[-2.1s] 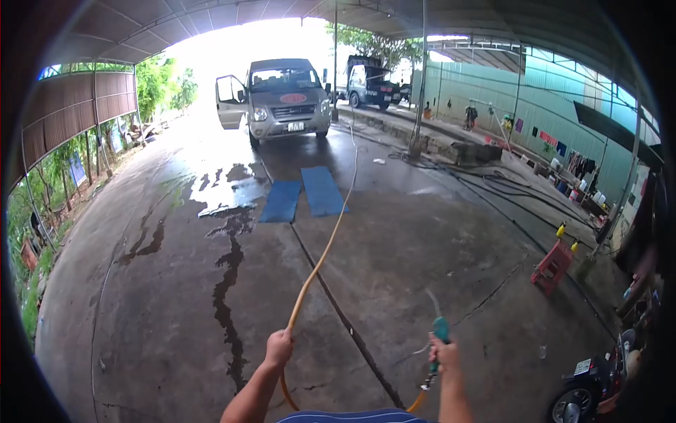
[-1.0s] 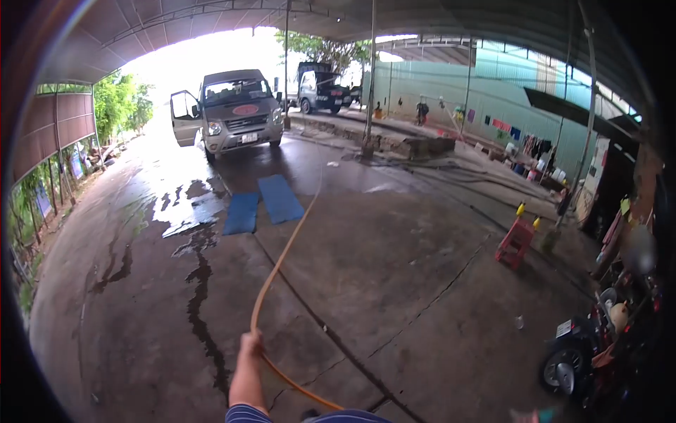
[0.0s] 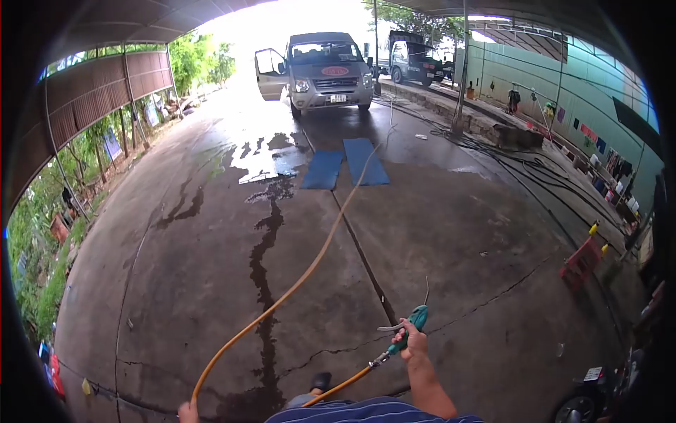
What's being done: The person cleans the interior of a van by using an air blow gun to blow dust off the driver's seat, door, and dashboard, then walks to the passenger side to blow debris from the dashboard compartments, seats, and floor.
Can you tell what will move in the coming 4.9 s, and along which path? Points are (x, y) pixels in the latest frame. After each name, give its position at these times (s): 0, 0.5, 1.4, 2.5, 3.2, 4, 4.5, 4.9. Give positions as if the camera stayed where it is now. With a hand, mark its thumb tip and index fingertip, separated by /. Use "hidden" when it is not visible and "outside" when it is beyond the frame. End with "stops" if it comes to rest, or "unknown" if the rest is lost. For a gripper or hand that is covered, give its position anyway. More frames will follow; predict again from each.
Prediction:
teal air blow gun: (416, 319) (370, 296) (197, 161) (159, 117) (177, 114) (164, 110) (180, 107) (183, 102)
orange air hose: (238, 338) (187, 272) (146, 188) (137, 148) (166, 122) (171, 111) (177, 113) (180, 115)
left hand: (193, 400)/(193, 408) (165, 289)/(164, 291) (134, 190)/(131, 191) (132, 165)/(131, 165) (143, 126)/(146, 129) (173, 128)/(174, 128) (176, 122)/(176, 123) (184, 122)/(185, 123)
right hand: (404, 320)/(401, 321) (358, 291)/(359, 292) (194, 151)/(198, 154) (159, 119)/(159, 118) (175, 117)/(176, 115) (163, 112)/(163, 112) (178, 108)/(179, 107) (182, 102)/(182, 103)

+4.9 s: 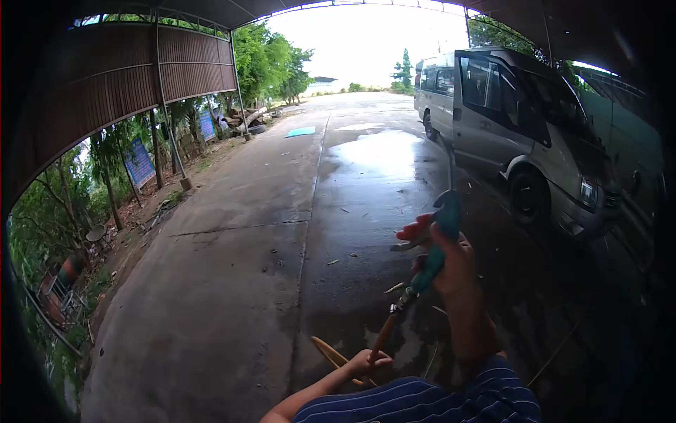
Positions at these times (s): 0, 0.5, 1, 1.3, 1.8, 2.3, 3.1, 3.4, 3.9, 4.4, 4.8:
teal air blow gun: (446, 224) (452, 196) (417, 155) (425, 140) (412, 108) (391, 92) (433, 103) (460, 104) (487, 112) (503, 115) (513, 116)
orange air hose: (380, 344) (361, 201) (343, 149) (366, 138) (391, 127) (393, 108) (427, 114) (443, 114) (467, 121) (485, 129) (495, 127)
left hand: (389, 362)/(388, 357) (333, 194)/(327, 198) (327, 130)/(322, 133) (356, 131)/(351, 131) (389, 141)/(388, 141) (394, 113)/(394, 117) (426, 118)/(423, 119) (439, 116)/(437, 117) (460, 123)/(458, 125) (475, 126)/(476, 127) (496, 122)/(498, 123)
right hand: (441, 226)/(425, 221) (456, 186)/(448, 187) (420, 148)/(415, 148) (429, 134)/(427, 136) (412, 109)/(412, 109) (392, 95)/(390, 96) (431, 105)/(434, 104) (456, 106)/(459, 106) (485, 114)/(487, 114) (500, 117)/(503, 117) (510, 119)/(514, 115)

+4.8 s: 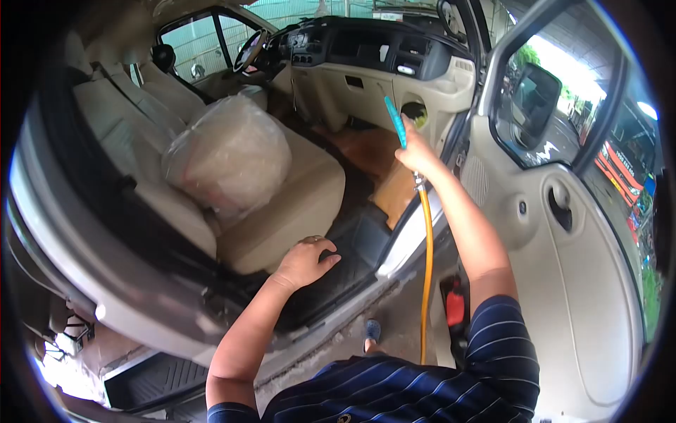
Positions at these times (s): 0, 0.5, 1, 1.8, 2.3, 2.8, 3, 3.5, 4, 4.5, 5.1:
teal air blow gun: (396, 122) (424, 43) (416, 49) (330, 145) (362, 177) (374, 213) (358, 231) (397, 199) (367, 151) (456, 119) (543, 144)
orange air hose: (428, 270) (465, 142) (447, 129) (386, 220) (411, 229) (413, 263) (423, 290) (435, 270) (421, 200) (491, 210) (515, 319)
left hand: (336, 257)/(331, 248) (348, 159)/(341, 159) (322, 146)/(322, 148) (313, 143)/(310, 138) (315, 144)/(312, 141) (313, 144)/(310, 143) (316, 143)/(312, 143) (320, 141)/(318, 142) (323, 145)/(323, 145) (333, 150)/(334, 149) (355, 159)/(357, 154)
right hand: (402, 146)/(405, 112) (430, 57)/(426, 41) (425, 68)/(416, 49) (336, 151)/(337, 152) (369, 180)/(371, 181) (378, 225)/(380, 226) (362, 239)/(364, 239) (394, 213)/(397, 214) (376, 160)/(382, 157) (458, 138)/(459, 128) (545, 161)/(546, 159)

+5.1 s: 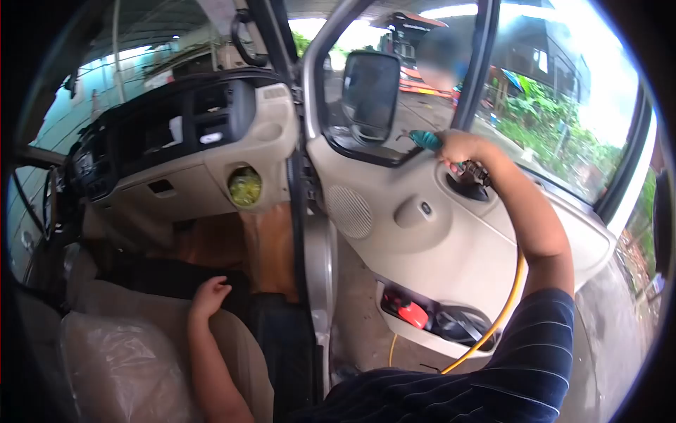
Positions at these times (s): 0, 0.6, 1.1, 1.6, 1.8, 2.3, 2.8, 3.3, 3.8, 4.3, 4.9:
teal air blow gun: (426, 140) (636, 235) (388, 323) (343, 223) (343, 184) (339, 149) (257, 153) (280, 164) (289, 171) (301, 156) (322, 115)
orange air hose: (509, 305) (539, 380) (481, 344) (402, 258) (393, 224) (366, 218) (293, 194) (302, 211) (305, 218) (306, 217) (384, 159)
white earbuds case: (210, 137) (210, 137) (210, 137) (210, 137) (216, 135) (214, 134) (255, 172) (267, 182) (266, 187) (275, 193) (235, 157)
left hand: (228, 288)/(223, 278) (236, 292)/(232, 285) (250, 305)/(244, 305) (219, 168)/(214, 163) (220, 138)/(212, 133) (225, 137)/(219, 137) (261, 183)/(259, 171) (273, 189)/(264, 176) (272, 190)/(257, 179) (269, 197)/(272, 180) (224, 131)/(220, 127)
right hand: (439, 158)/(435, 153) (622, 253)/(617, 244) (420, 336)/(383, 321) (363, 244)/(338, 220) (359, 205)/(340, 179) (344, 174)/(334, 153) (263, 177)/(256, 135) (275, 190)/(280, 145) (283, 200)/(291, 151) (295, 181)/(301, 141) (338, 132)/(319, 114)

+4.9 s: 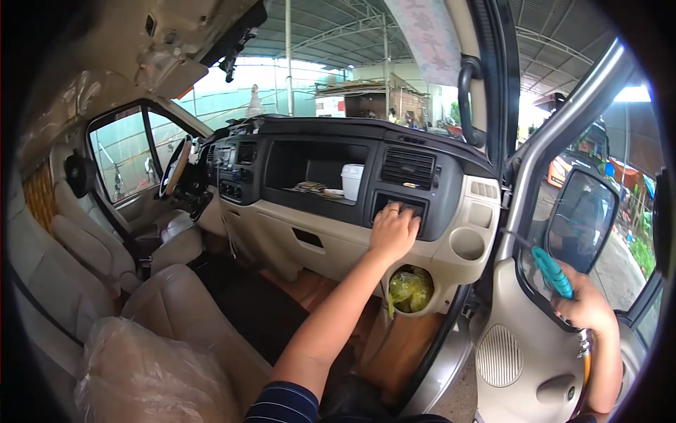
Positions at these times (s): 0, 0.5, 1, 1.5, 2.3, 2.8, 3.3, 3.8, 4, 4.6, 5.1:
teal air blow gun: (551, 272) (492, 151) (275, 127) (289, 212) (343, 383) outside hidden hidden hidden hidden hidden
orange air hose: (586, 370) (543, 347) (403, 275) (438, 311) hidden hidden hidden hidden hidden hidden hidden
white earbuds case: (425, 273) (400, 220) (400, 220) (400, 220) (400, 220) hidden hidden hidden hidden hidden hidden
left hand: (415, 220)/(410, 210) (412, 218)/(387, 198) (411, 222)/(388, 201) (383, 256)/(376, 233) (283, 404)/(261, 386) unknown
right hand: (560, 306)/(549, 267) (506, 190)/(494, 139) (290, 151)/(278, 125) (310, 226)/(288, 202) (368, 396)/(347, 391) unknown

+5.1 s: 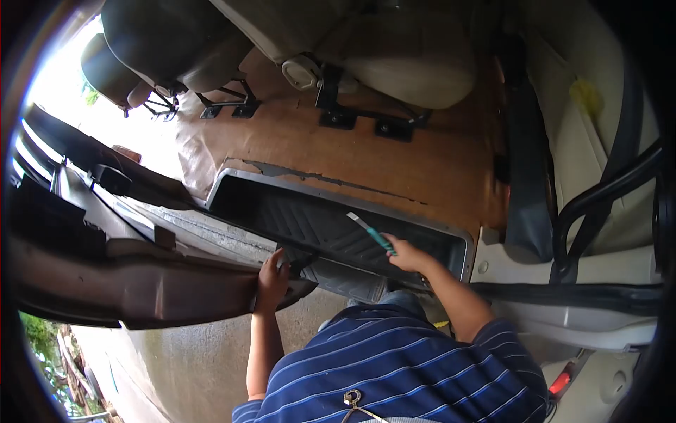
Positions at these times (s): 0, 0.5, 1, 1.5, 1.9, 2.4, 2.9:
teal air blow gun: (380, 240) (453, 203) (350, 146) (241, 139) (254, 197) (441, 52) (508, 36)
orange air hose: (440, 326) (441, 280) (399, 233) (336, 216) (396, 226) (485, 204) (493, 186)
left hand: (285, 264)/(281, 251) (289, 246)/(283, 233) (277, 205)/(272, 195) (272, 204)/(265, 193) (272, 209)/(266, 198) (288, 167)/(286, 164) (407, 71)/(399, 71)
right hand: (397, 256)/(390, 239) (446, 205)/(448, 213) (344, 155)/(353, 161) (242, 151)/(247, 149) (265, 206)/(255, 199) (428, 62)/(444, 72) (500, 41)/(502, 52)

